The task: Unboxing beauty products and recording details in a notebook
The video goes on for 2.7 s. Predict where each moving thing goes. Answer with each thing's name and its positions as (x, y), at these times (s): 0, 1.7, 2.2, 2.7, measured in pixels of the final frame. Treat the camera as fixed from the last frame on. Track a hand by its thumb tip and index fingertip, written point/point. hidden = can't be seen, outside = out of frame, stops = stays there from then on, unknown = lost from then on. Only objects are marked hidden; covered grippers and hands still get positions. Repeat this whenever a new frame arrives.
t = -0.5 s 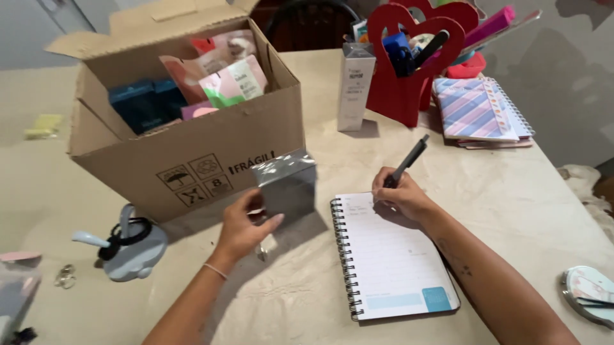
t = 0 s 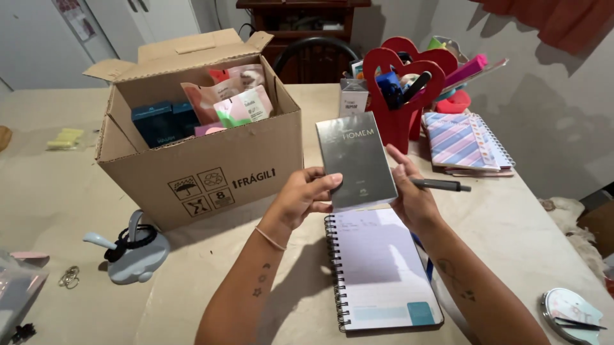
dark gray perfume box: (356, 161) (344, 174) hidden hidden
black pen: (435, 184) (412, 218) (368, 240) (363, 243)
right hand: (397, 168)/(389, 151) (367, 200)/(361, 178) (332, 231)/(353, 184) (332, 247)/(355, 197)

